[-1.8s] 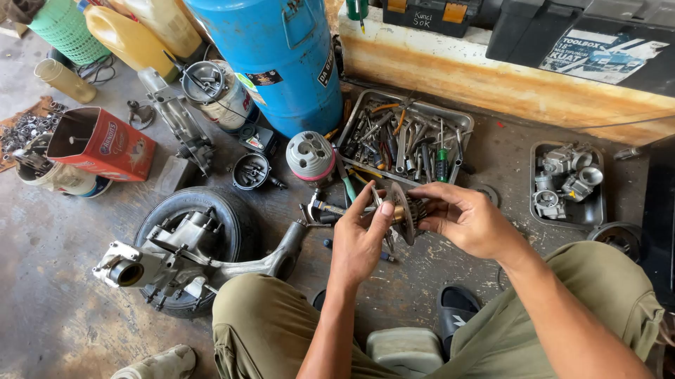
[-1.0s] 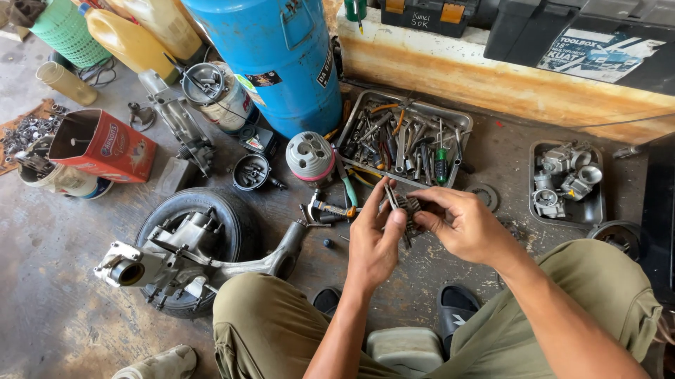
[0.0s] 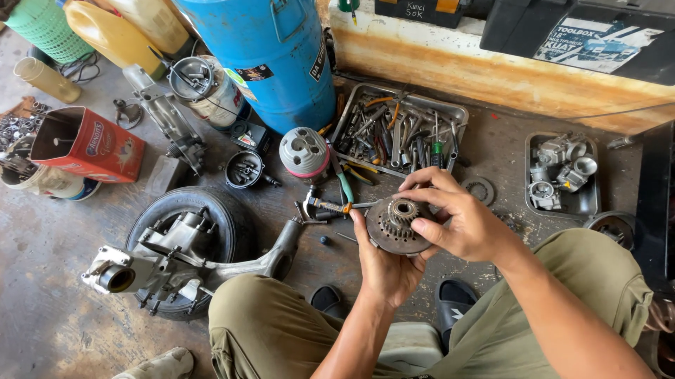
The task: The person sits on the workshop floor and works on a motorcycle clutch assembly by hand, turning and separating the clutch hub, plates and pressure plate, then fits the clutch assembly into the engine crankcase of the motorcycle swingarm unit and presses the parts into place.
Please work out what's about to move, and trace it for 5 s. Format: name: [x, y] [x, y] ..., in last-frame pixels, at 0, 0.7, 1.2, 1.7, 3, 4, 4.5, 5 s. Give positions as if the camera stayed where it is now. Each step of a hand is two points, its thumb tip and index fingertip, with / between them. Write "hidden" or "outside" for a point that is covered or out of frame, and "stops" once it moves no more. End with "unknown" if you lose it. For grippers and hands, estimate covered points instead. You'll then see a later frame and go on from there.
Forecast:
left hand: [346, 211]/[415, 202] [344, 224]/[399, 203] [346, 226]/[395, 203] [345, 230]/[380, 202] [345, 202]/[394, 193] [358, 201]/[411, 182] stops
right hand: [412, 225]/[397, 201] [412, 216]/[388, 201] [410, 217]/[390, 201] [409, 218]/[392, 202] [392, 245]/[388, 214] [409, 248]/[423, 191] [412, 242]/[400, 204] [411, 237]/[397, 210]

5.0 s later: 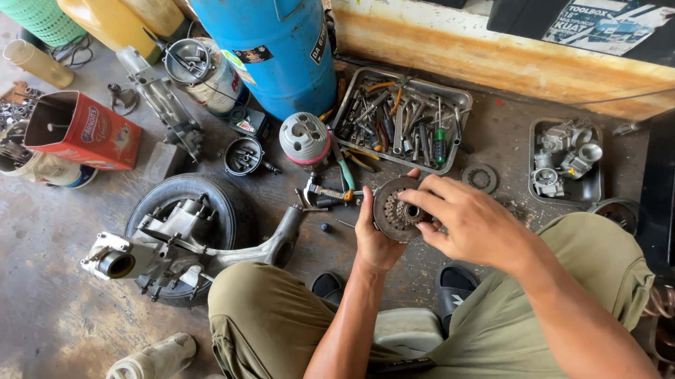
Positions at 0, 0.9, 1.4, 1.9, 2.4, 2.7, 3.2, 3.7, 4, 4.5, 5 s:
left hand: [361, 188]/[413, 172] [355, 187]/[405, 170] [360, 185]/[407, 177] [360, 184]/[405, 171] [364, 185]/[404, 172] [368, 185]/[410, 170] [371, 190]/[409, 172] [359, 187]/[400, 166] [359, 188]/[397, 166] [354, 191]/[396, 167] [361, 192]/[404, 169]
right hand: [417, 224]/[403, 197] [398, 220]/[426, 203] [403, 212]/[415, 166] [411, 228]/[397, 183] [413, 218]/[407, 189] [415, 221]/[408, 191] [402, 208]/[418, 186] [408, 215]/[403, 186] [407, 216]/[403, 190] [400, 216]/[417, 186] [410, 223]/[399, 194]

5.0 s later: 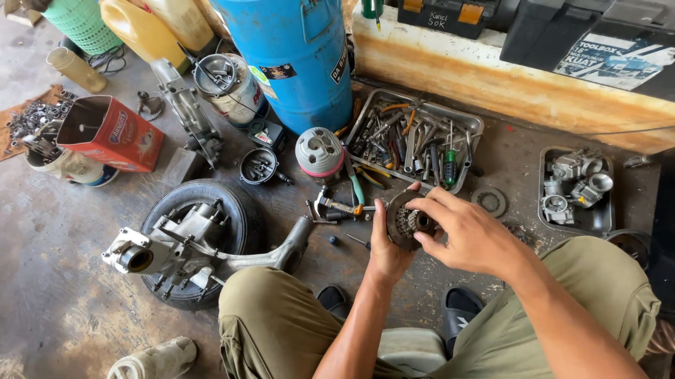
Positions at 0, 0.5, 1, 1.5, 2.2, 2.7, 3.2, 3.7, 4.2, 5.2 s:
right hand: [418, 234]/[408, 207] [421, 231]/[408, 200] [424, 220]/[397, 208] [427, 232]/[405, 195] [427, 227]/[402, 195] [430, 226]/[407, 195] [420, 225]/[415, 192] [424, 205]/[447, 204] [420, 205]/[450, 220] [415, 224]/[421, 194]

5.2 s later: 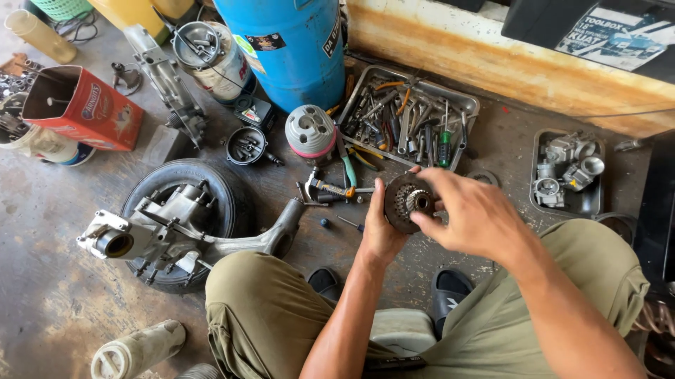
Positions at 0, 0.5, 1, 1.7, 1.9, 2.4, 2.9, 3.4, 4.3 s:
left hand: [374, 180]/[417, 166] [374, 185]/[403, 161] [368, 183]/[400, 163] [374, 182]/[403, 166] [376, 181]/[410, 165] [373, 183]/[402, 168] [372, 183]/[406, 166] stops
right hand: [415, 211]/[422, 179] [409, 207]/[430, 188] [411, 221]/[414, 176] [423, 200]/[410, 189] [418, 194]/[447, 208] [420, 210]/[419, 190] [429, 209]/[412, 187] [428, 217]/[411, 190] [413, 198]/[441, 206]

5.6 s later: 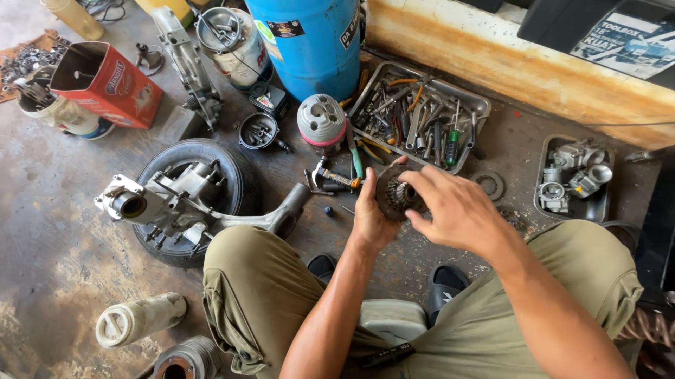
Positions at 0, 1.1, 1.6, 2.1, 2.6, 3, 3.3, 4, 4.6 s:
round metal clutch hub with gear and plate: [400, 194] [398, 193] [390, 191] [391, 190] [375, 201] [305, 224] [289, 220] [299, 216] [300, 216]
left hand: [363, 170]/[400, 157] [360, 173]/[396, 158] [348, 174]/[387, 154] [349, 173]/[388, 154] [332, 187]/[363, 164] [259, 226]/[286, 184] [247, 224]/[273, 182] [253, 218]/[285, 178] [251, 217]/[285, 179]
right hand: [410, 208]/[404, 176] [397, 198]/[419, 185] [399, 209]/[393, 167] [394, 201]/[412, 177] [381, 219]/[374, 182] [302, 243]/[309, 207] [307, 237]/[272, 208] [313, 231]/[288, 189] [310, 234]/[297, 205]

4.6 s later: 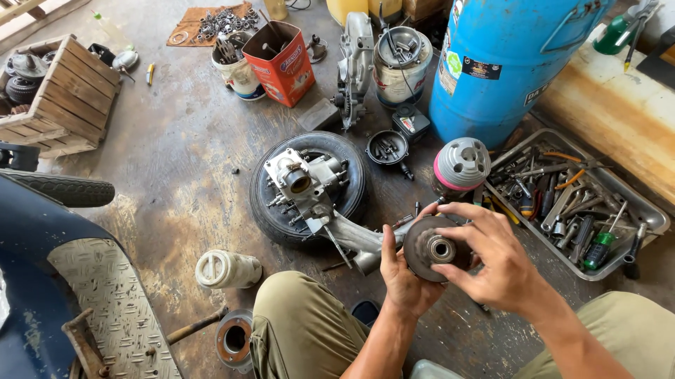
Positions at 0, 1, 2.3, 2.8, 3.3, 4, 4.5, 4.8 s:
round metal clutch hub with gear and plate: [436, 248] [435, 249] [438, 249] [440, 254] [438, 255] [446, 259] stops
left hand: [386, 226]/[434, 206] [378, 228]/[429, 202] [396, 226]/[439, 206] [400, 227]/[444, 213] [396, 228]/[441, 212] [403, 232]/[451, 220] stops
right hand: [438, 270]/[440, 237] [433, 269]/[434, 236] [444, 265]/[454, 237] [445, 269]/[445, 244] [444, 270]/[441, 246] [445, 281]/[467, 233] [456, 279]/[461, 245] [458, 280]/[456, 245]

